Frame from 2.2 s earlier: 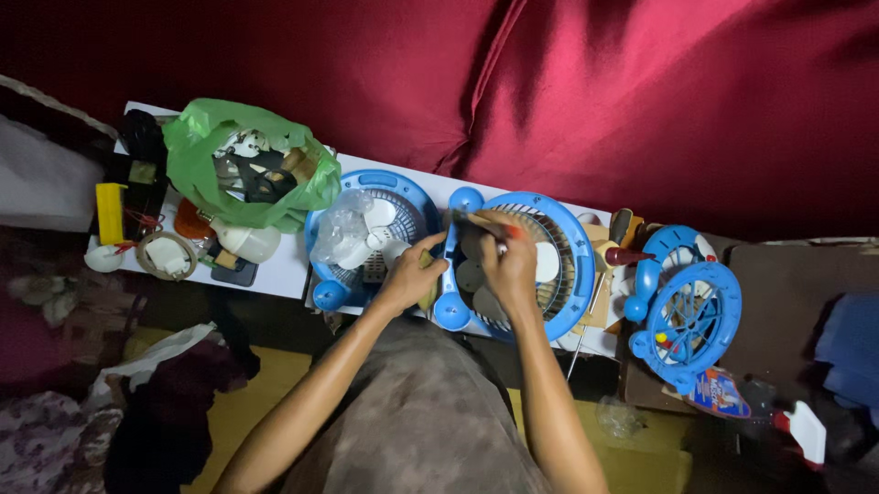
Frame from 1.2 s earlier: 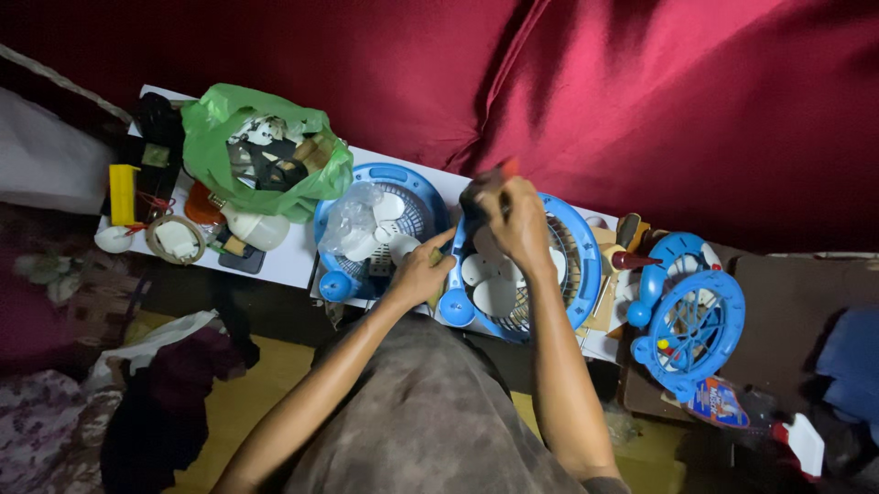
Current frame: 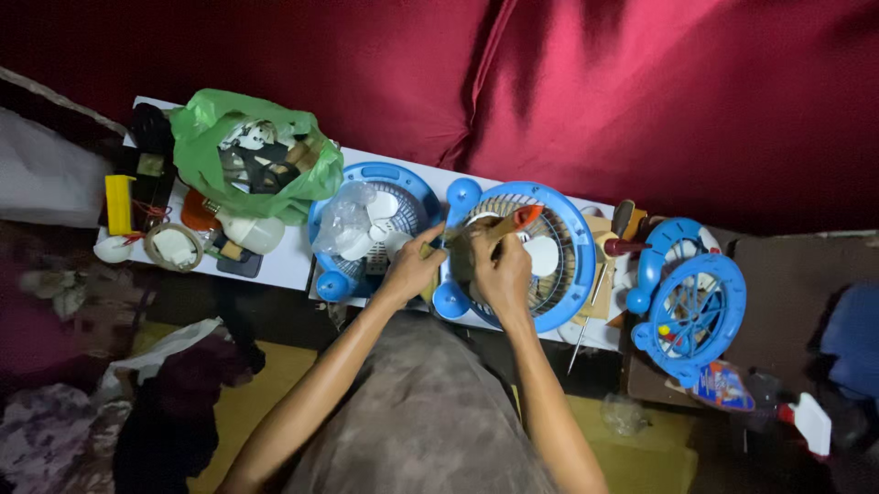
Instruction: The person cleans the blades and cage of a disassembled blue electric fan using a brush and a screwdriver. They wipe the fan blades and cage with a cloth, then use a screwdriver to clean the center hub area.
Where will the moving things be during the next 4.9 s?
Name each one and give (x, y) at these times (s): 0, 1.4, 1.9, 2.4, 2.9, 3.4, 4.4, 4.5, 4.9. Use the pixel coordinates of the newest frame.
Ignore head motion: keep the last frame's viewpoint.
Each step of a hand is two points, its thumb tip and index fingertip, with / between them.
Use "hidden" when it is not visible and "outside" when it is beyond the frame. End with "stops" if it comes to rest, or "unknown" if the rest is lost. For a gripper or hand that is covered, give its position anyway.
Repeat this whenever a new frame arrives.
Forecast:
wooden paintbrush with orange tip: (492, 233) (506, 197) (516, 194) (482, 199) (481, 222) (482, 232) (540, 224) (537, 213) (501, 213)
right hand: (476, 236)/(482, 237) (494, 204)/(497, 193) (491, 199)/(495, 185) (477, 199)/(479, 185) (465, 232)/(469, 224) (468, 242)/(471, 229) (519, 217)/(519, 206) (521, 209)/(524, 197) (489, 214)/(491, 204)

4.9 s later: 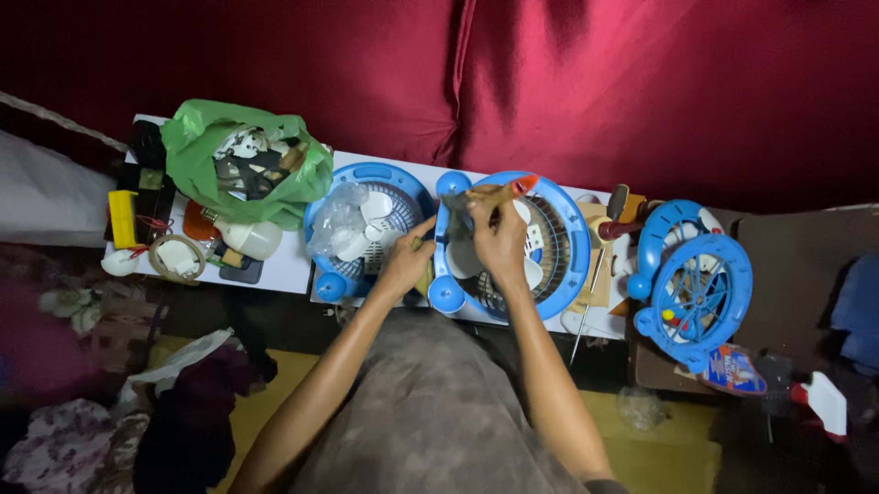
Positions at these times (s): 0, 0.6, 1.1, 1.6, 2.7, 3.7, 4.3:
wooden paintbrush with orange tip: (490, 200) (484, 245) (571, 248) (595, 274) (646, 269) (589, 295) (520, 270)
yellow sponge cloth: (422, 270) (421, 270) (423, 270) hidden (440, 293) (436, 312) (436, 310)
blue fan cage with white blades: (514, 248) (512, 246) (512, 243) (518, 242) (527, 224) (520, 240) (518, 236)
left hand: (433, 245)/(437, 218) (432, 241)/(438, 215) (432, 239)/(436, 214) (481, 239)/(479, 230) (461, 263)/(444, 253) (448, 280)/(441, 269) (445, 277)/(442, 264)
right hand: (478, 202)/(480, 193) (470, 248)/(473, 235) (557, 240)/(564, 227) (577, 269)/(588, 254) (636, 274)/(639, 258) (573, 296)/(572, 287) (502, 279)/(502, 267)

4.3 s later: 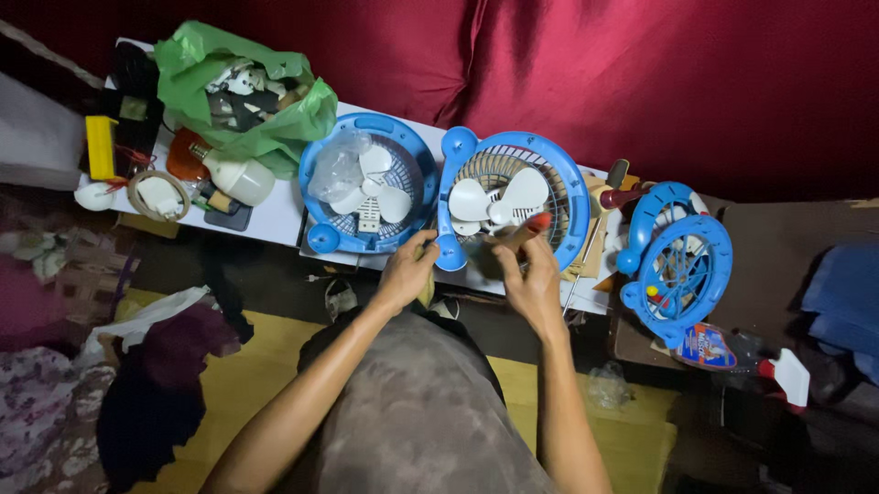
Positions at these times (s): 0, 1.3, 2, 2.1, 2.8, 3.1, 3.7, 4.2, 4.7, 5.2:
wooden paintbrush with orange tip: (515, 240) (496, 184) (468, 181) (476, 180) (498, 175) (478, 194) (483, 195) (497, 211) (497, 202) (572, 182)
yellow sponge cloth: (426, 279) (409, 244) (414, 237) (412, 236) (412, 236) (411, 236) (412, 236) (410, 236) (411, 233) (411, 223)
left hand: (438, 245)/(434, 233) (428, 218)/(423, 188) (429, 217)/(427, 186) (431, 217)/(429, 187) (432, 216)/(428, 187) (432, 216)/(429, 188) (432, 218)/(430, 193) (431, 219)/(431, 195) (434, 216)/(432, 193) (440, 202)/(431, 162)
right hand: (496, 248)/(496, 236) (486, 195)/(487, 183) (451, 188)/(460, 177) (455, 191)/(464, 181) (475, 172)/(482, 164) (465, 190)/(470, 181) (470, 195)/(476, 185) (489, 212)/(492, 207) (482, 202)/(493, 187) (559, 188)/(561, 170)

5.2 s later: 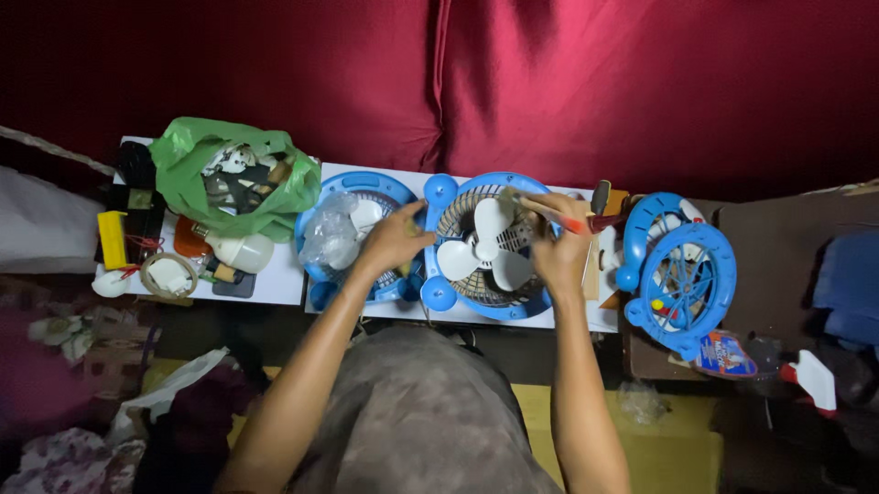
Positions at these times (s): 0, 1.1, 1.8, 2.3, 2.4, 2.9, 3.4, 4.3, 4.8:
wooden paintbrush with orange tip: (547, 211) (464, 188) (487, 208) (476, 219) (499, 239) (586, 299) (601, 276) (625, 247) (609, 258)
yellow sponge cloth: (405, 262) (416, 254) (386, 257) (386, 273) (390, 282) (418, 279) (415, 272) (418, 269) (421, 259)
blue fan cage with white blades: (497, 247) (496, 246) (475, 240) (475, 240) (475, 240) (488, 233) (498, 232) (511, 238) (518, 229)
left hand: (430, 240)/(418, 204) (424, 231)/(423, 204) (366, 207)/(402, 202) (380, 219)/(417, 217) (406, 238)/(423, 227) (431, 266)/(429, 220) (431, 260)/(428, 218) (434, 262)/(430, 218) (438, 256)/(432, 212)
right hand: (536, 218)/(535, 202) (453, 187)/(458, 175) (465, 206)/(468, 196) (460, 221)/(467, 210) (479, 228)/(486, 220) (567, 291)/(575, 283) (584, 274)/(591, 267) (613, 248)/(618, 235) (598, 270)/(594, 259)

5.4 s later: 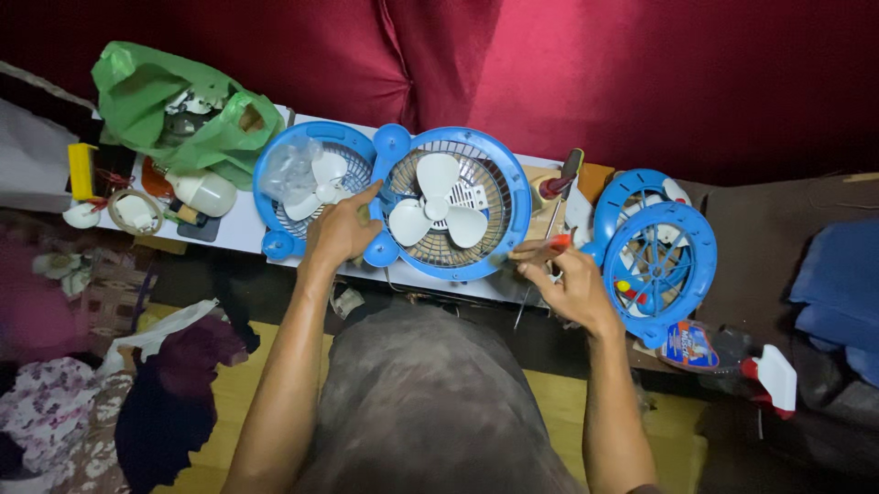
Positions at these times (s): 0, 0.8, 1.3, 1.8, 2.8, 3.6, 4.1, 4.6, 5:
wooden paintbrush with orange tip: (537, 252) (529, 251) (507, 250) (555, 259) (422, 227) (379, 198) (376, 196) (454, 183) (453, 168)
yellow sponge cloth: (363, 226) (359, 232) (362, 233) (333, 261) (336, 261) (354, 241) (342, 238) (329, 233) (347, 214)
blue fan cage with white blades: (453, 204) (445, 205) (447, 202) (446, 204) (424, 207) (431, 211) (420, 214) stops
left hand: (375, 227)/(376, 181) (374, 230)/(374, 183) (378, 227)/(377, 181) (353, 242)/(341, 210) (354, 242)/(353, 218) (367, 226)/(366, 202) (358, 227)/(357, 203) (346, 215)/(342, 188) (361, 191)/(356, 161)
right hand: (527, 261)/(521, 247) (520, 263)/(516, 249) (491, 265)/(492, 249) (536, 258)/(540, 247) (410, 234)/(412, 217) (367, 207)/(372, 193) (362, 202)/(371, 194) (431, 178)/(445, 171) (436, 163)/(450, 153)

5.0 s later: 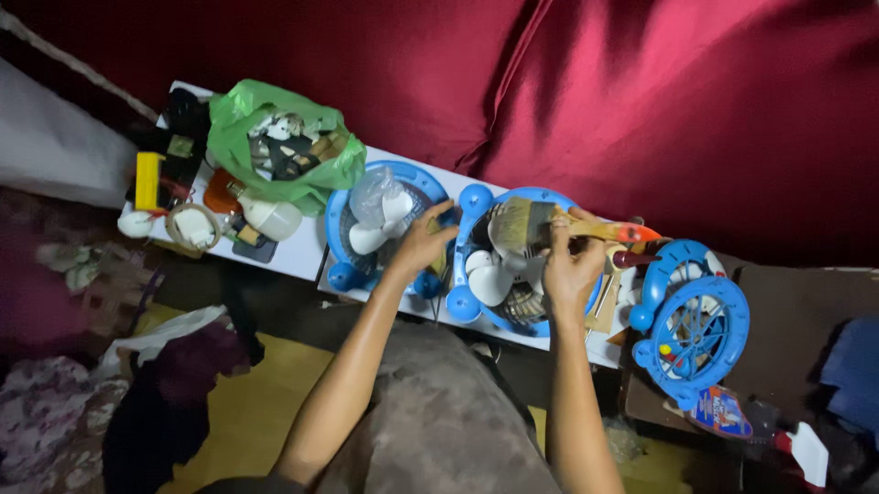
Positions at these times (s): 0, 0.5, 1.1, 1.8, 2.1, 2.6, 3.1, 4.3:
wooden paintbrush with orange tip: (570, 228) (519, 189) (502, 181) (506, 191) (531, 184) (576, 201) (580, 206) (523, 205)
right hand: (557, 222)/(566, 214) (509, 186)/(522, 180) (493, 181)/(500, 173) (497, 191)/(502, 184) (527, 187)/(535, 183) (567, 198)/(578, 191) (575, 207)/(589, 202) (516, 204)/(525, 188)

